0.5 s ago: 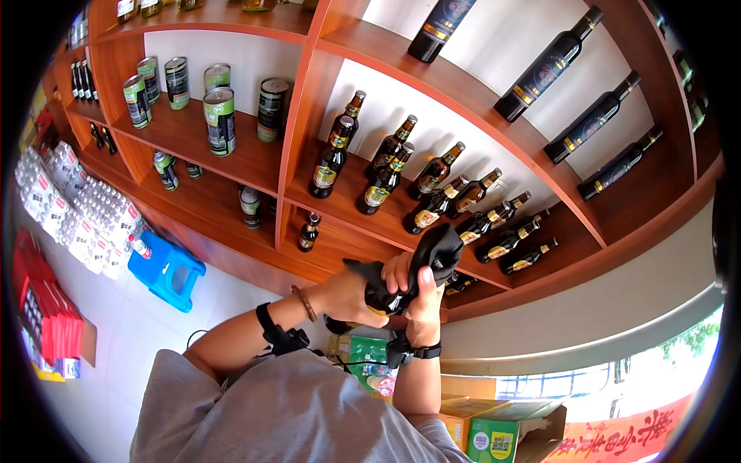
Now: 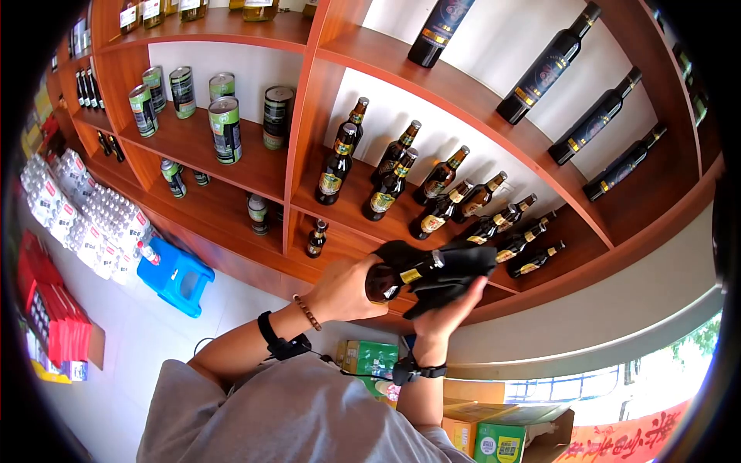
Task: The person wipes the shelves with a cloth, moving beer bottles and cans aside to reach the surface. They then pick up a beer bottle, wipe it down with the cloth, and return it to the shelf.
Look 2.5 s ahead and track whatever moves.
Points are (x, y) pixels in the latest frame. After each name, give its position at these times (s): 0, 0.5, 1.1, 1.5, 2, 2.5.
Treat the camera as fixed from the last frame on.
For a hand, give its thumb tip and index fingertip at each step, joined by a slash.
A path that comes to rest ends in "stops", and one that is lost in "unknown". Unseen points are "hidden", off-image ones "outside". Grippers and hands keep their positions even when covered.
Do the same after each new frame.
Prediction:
dark beer bottle with gold label: (397, 278) (386, 287) (399, 296) (392, 307) (387, 315) (365, 257)
black cloth: (452, 275) (434, 280) (463, 308) (448, 320) (420, 329) (407, 274)
left hand: (388, 301)/(381, 272) (390, 308)/(385, 280) (400, 317)/(401, 289) (404, 348)/(407, 331) (391, 330)/(391, 314) (369, 262)/(365, 245)
right hand: (484, 279)/(461, 251) (430, 288)/(447, 268) (473, 312)/(457, 306) (456, 319)/(440, 314) (432, 328)/(421, 323) (403, 280)/(409, 279)

